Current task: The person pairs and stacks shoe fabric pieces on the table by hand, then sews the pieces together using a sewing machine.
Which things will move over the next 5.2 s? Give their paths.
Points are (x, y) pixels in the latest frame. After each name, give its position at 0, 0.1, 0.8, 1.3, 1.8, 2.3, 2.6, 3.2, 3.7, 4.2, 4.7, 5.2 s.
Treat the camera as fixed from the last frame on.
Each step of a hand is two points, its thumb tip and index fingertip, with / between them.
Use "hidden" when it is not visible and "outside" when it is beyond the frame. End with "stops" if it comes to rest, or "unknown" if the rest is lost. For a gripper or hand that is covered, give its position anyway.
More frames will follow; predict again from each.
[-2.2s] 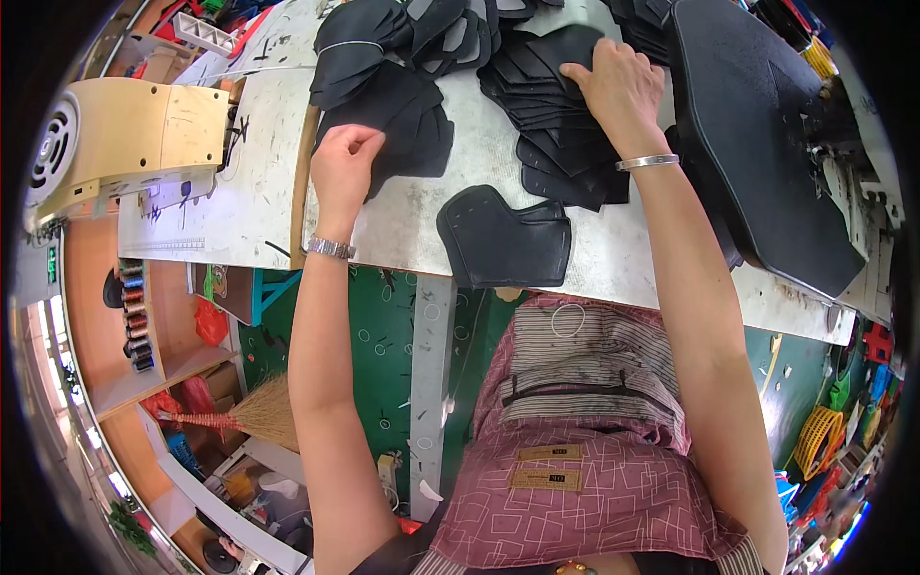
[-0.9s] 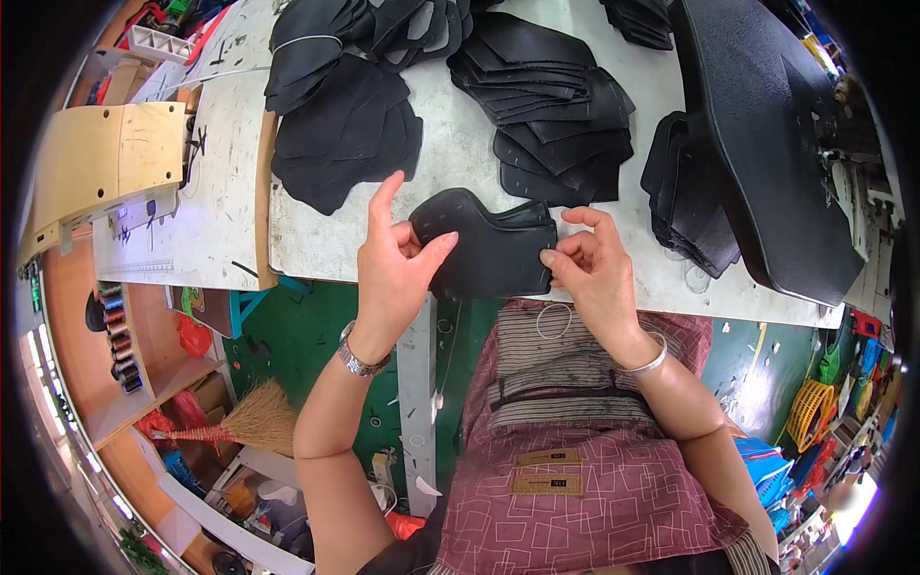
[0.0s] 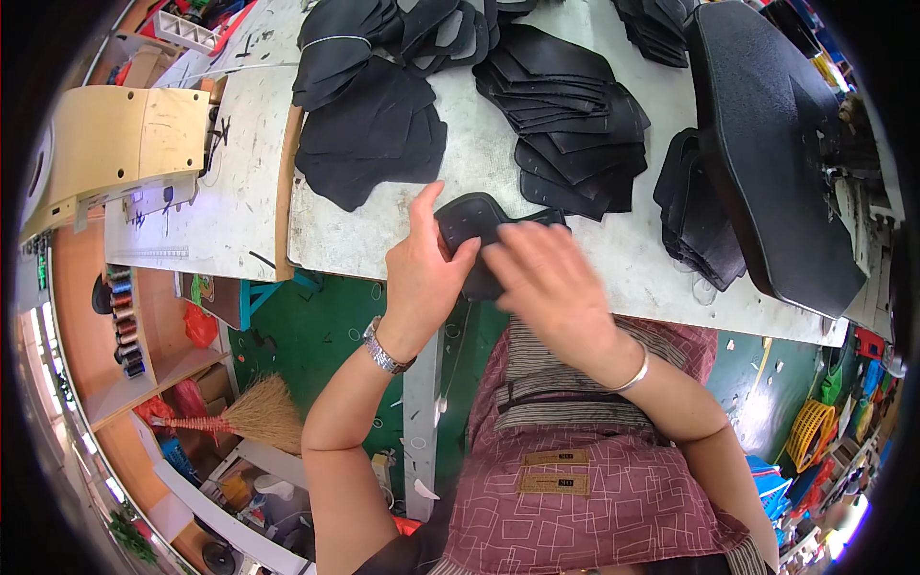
small stack of paired black shoe pieces: (538, 220) (538, 220) (538, 220) (538, 220) (538, 220) (489, 253) (492, 279) hidden hidden hidden hidden hidden
black leather shoe panel: (549, 55) (549, 55) (552, 38) (502, 278) (503, 256) (488, 259) (486, 286) hidden hidden hidden hidden hidden
black leather shoe panel: hidden hidden hidden (549, 61) (549, 61) (549, 61) (549, 61) (549, 61) (538, 49) (499, 255) (508, 247) (502, 240)
matte black fabric lining piece: hidden (371, 130) (505, 252) (481, 211) hidden hidden hidden hidden hidden hidden hidden hidden
matte black fabric lining piece: hidden hidden hidden hidden hidden hidden hidden (375, 113) (512, 242) (537, 224) hidden hidden
left hand: (470, 242)/(432, 182) (438, 217)/(408, 173) (488, 300)/(493, 280) (464, 269)/(418, 205) (468, 238)/(424, 179) (467, 246)/(423, 184) (402, 174)/(376, 138) (365, 136)/(355, 128) (490, 280)/(502, 264) (463, 254)/(422, 192) (470, 250)/(432, 191) (471, 243)/(440, 187)
right hand: (512, 307)/(506, 251) (499, 341)/(477, 263) (575, 53)/(578, 36) (558, 282)/(561, 251) (566, 253)/(583, 224) (513, 298)/(514, 235) (508, 293)/(478, 264) (642, 238)/(676, 183) (545, 49)/(569, 39) (559, 263)/(566, 226) (570, 244)/(587, 209) (498, 303)/(490, 246)

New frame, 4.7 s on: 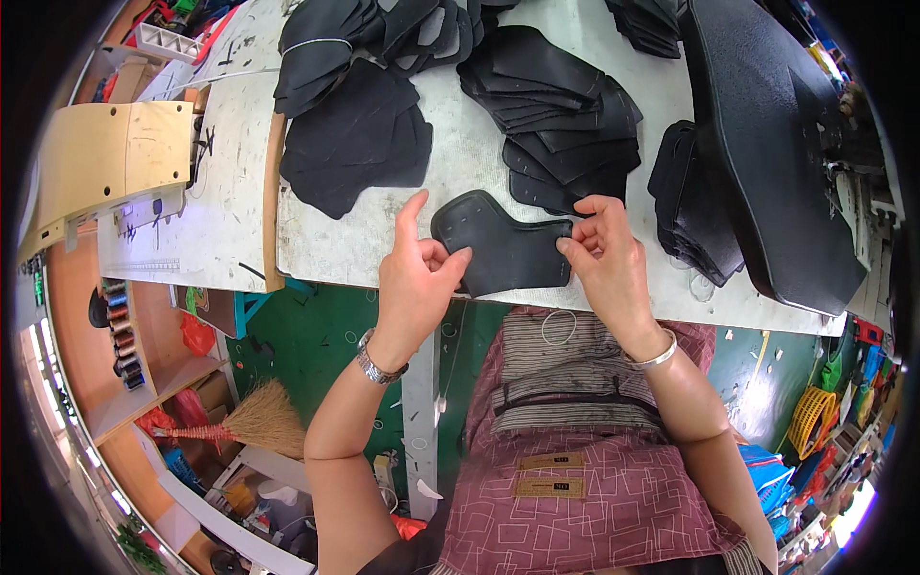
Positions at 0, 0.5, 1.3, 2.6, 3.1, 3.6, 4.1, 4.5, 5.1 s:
black leather shoe panel: (540, 60) (540, 60) (527, 48) (483, 252) (488, 248) (487, 253) hidden hidden hidden
black leather shoe panel: hidden hidden hidden (530, 67) (530, 67) (514, 68) (481, 98) (487, 260) (486, 257)
matte black fabric lining piece: hidden hidden hidden hidden (350, 138) (389, 148) (492, 254) (492, 254) hidden
left hand: (460, 255)/(419, 196) (461, 248)/(427, 192) (340, 140)/(333, 141) (442, 253)/(399, 199) (420, 227)/(388, 184) (371, 194)/(368, 181) (428, 257)/(408, 205) (447, 266)/(410, 209) (455, 263)/(414, 208)
right hand: (563, 245)/(579, 209) (490, 308)/(480, 250) (548, 53)/(563, 44) (550, 239)/(565, 215) (493, 333)/(466, 283) (521, 64)/(553, 57) (526, 114)/(539, 97) (556, 260)/(571, 222) (558, 253)/(567, 227)

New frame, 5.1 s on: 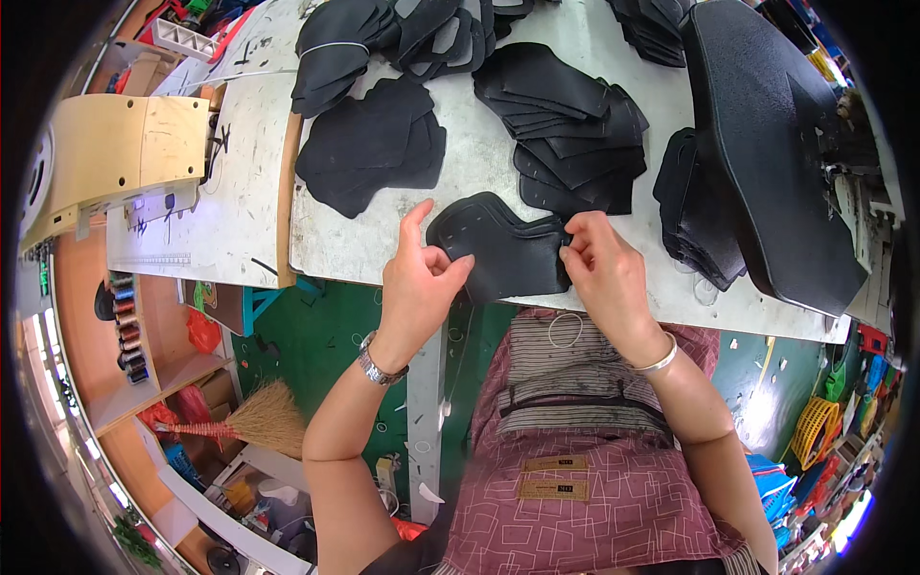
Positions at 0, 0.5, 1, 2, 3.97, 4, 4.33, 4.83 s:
thick pile of paired black shoe pieces: (696, 210) (696, 210) (696, 210) (696, 210) (712, 245) (711, 241) (700, 218) (522, 265)
black leather shoe panel: (543, 78) (543, 78) (538, 57) (503, 255) hidden hidden hidden hidden
left hand: (465, 263)/(427, 209) (385, 176)/(363, 148) (417, 215)/(422, 202) (461, 231)/(412, 177) (697, 222)/(699, 231) (697, 214)/(701, 228) (750, 228)/(702, 185) (508, 395)/(480, 315)
right hand: (566, 256)/(575, 230) (493, 340)/(463, 272) (554, 72)/(576, 60) (565, 260)/(580, 237) (735, 231)/(738, 210) (739, 223)/(743, 204) (723, 200)/(720, 175) (642, 372)/(638, 255)

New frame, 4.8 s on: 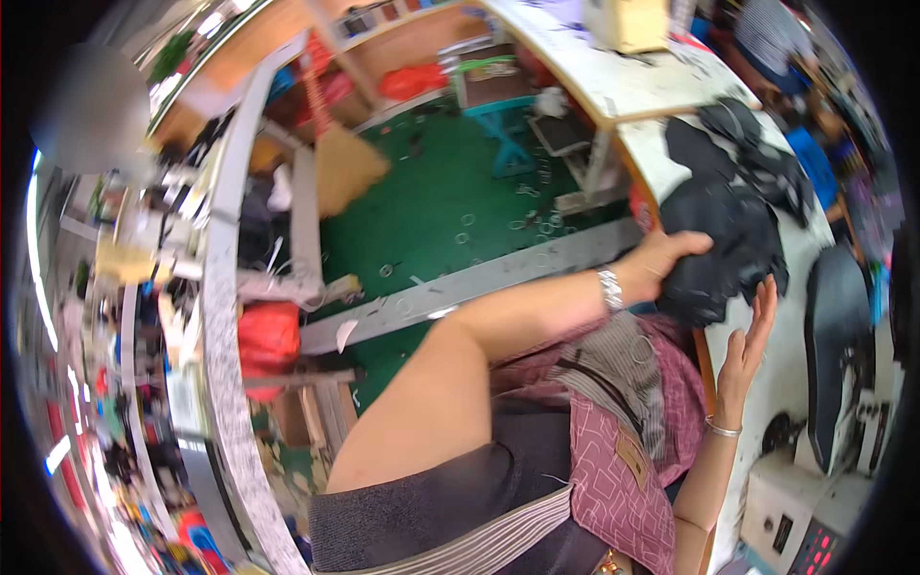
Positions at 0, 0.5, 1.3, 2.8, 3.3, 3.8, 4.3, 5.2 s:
thick pile of paired black shoe pieces: (714, 252) (138, 346) (196, 389) hidden hidden hidden hidden hidden
black leather shoe panel: hidden hidden hidden (777, 225) (719, 276) (714, 275) (712, 269) hidden
matte black fabric lining piece: hidden hidden hidden (739, 204) (727, 264) hidden hidden hidden
matte black fabric lining piece: hidden hidden hidden hidden hidden hidden (709, 161) (723, 266)
left hand: (703, 243)/(709, 223) (157, 349)/(133, 348) (170, 425)/(186, 445) (719, 210)/(719, 204) (705, 254)/(711, 214) (692, 250)/(702, 213) (696, 251)/(710, 216) (704, 279)/(713, 273)
right hand: (738, 318)/(769, 280) (689, 267)/(684, 217) (712, 266)/(700, 219) (773, 250)/(782, 249) (724, 315)/(735, 304) (718, 312)/(739, 312) (703, 304)/(721, 292) (762, 252)/(777, 254)

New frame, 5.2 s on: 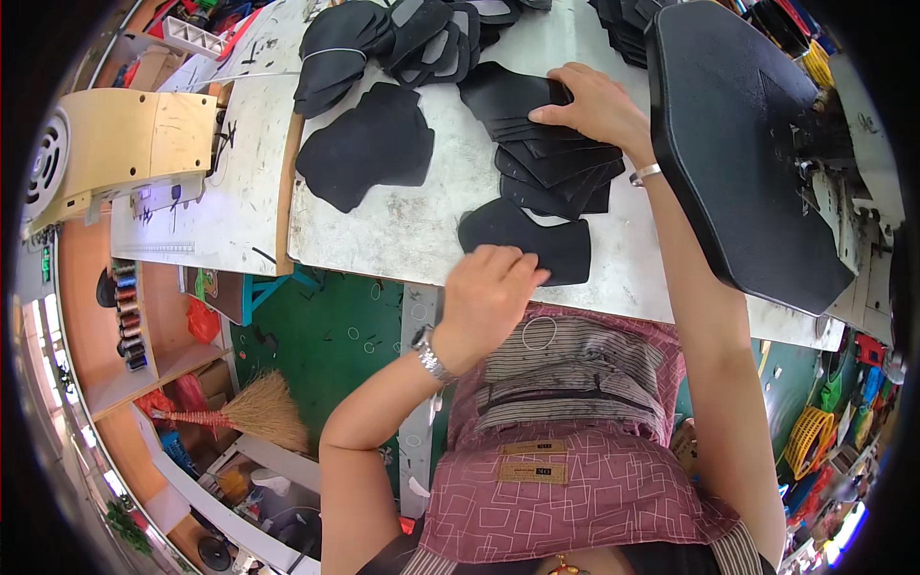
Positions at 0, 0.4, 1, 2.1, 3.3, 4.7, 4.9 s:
black leather shoe panel: (510, 93) (527, 257) (525, 258) (526, 255) (546, 260) hidden hidden
black leather shoe panel: hidden (520, 101) (520, 101) (520, 101) (524, 104) (534, 268) (534, 265)
left hand: (524, 272)/(525, 256) (471, 262)/(431, 189) (486, 258)/(449, 201) (490, 254)/(467, 187) (516, 251)/(516, 203) (486, 266)/(448, 212) (490, 264)/(452, 212)
right hand: (538, 111)/(552, 79) (560, 263)/(560, 248) (576, 270)/(588, 228) (580, 260)/(592, 236) (589, 132)/(595, 117) (593, 271)/(610, 244) (592, 272)/(611, 247)

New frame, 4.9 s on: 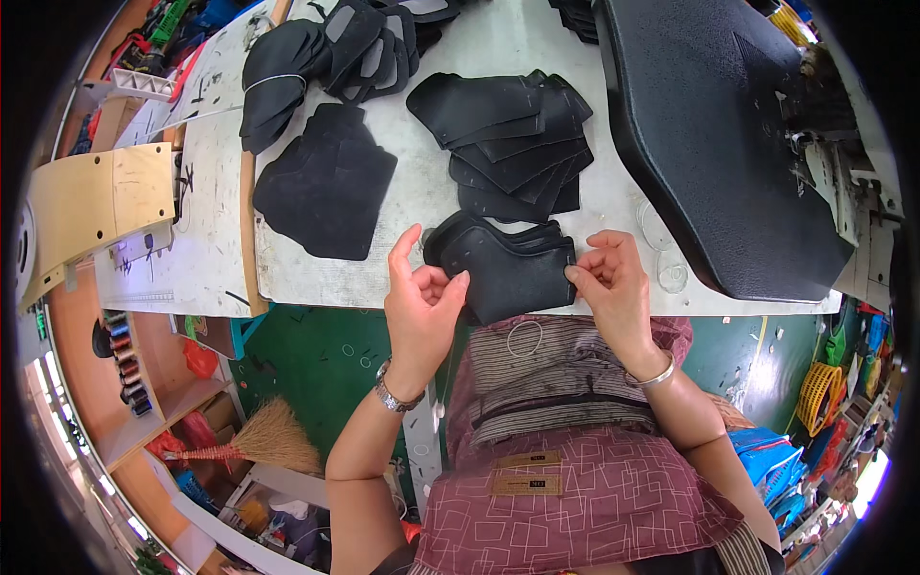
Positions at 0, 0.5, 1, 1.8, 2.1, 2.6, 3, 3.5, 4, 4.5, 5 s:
black leather shoe panel: (506, 276) (496, 273) (465, 276) hidden hidden hidden hidden hidden hidden hidden hidden
black leather shoe panel: (471, 105) (471, 105) (471, 105) (504, 111) (505, 233) (506, 243) (510, 247) (515, 245) (511, 251) (520, 335) (503, 274)
matte black fabric lining piece: (338, 197) (338, 197) (329, 179) (507, 258) (459, 279) (459, 279) (459, 279) (459, 279) (459, 279) (459, 279) hidden
bunch of black pieces with gray patches: (368, 50) (368, 50) (368, 50) (368, 50) (368, 50) (368, 50) (370, 44) (350, 40) (362, 61) stops
left hand: (460, 278)/(415, 228) (464, 272)/(424, 224) (348, 217)/(338, 205) (528, 323)/(517, 267) (505, 319)/(505, 294) (402, 65)/(349, 44) (405, 69)/(372, 49) (296, 65)/(324, 34) (331, 85)/(332, 67) (477, 332)/(431, 257) (458, 269)/(413, 219)
right hand: (571, 272)/(589, 243) (545, 292)/(547, 260) (479, 271)/(473, 212) (558, 125)/(574, 135) (554, 225)/(552, 220) (546, 235)/(547, 232) (548, 237)/(551, 234) (549, 229)/(552, 228) (548, 235)/(551, 231) (572, 328)/(578, 294) (563, 263)/(571, 257)

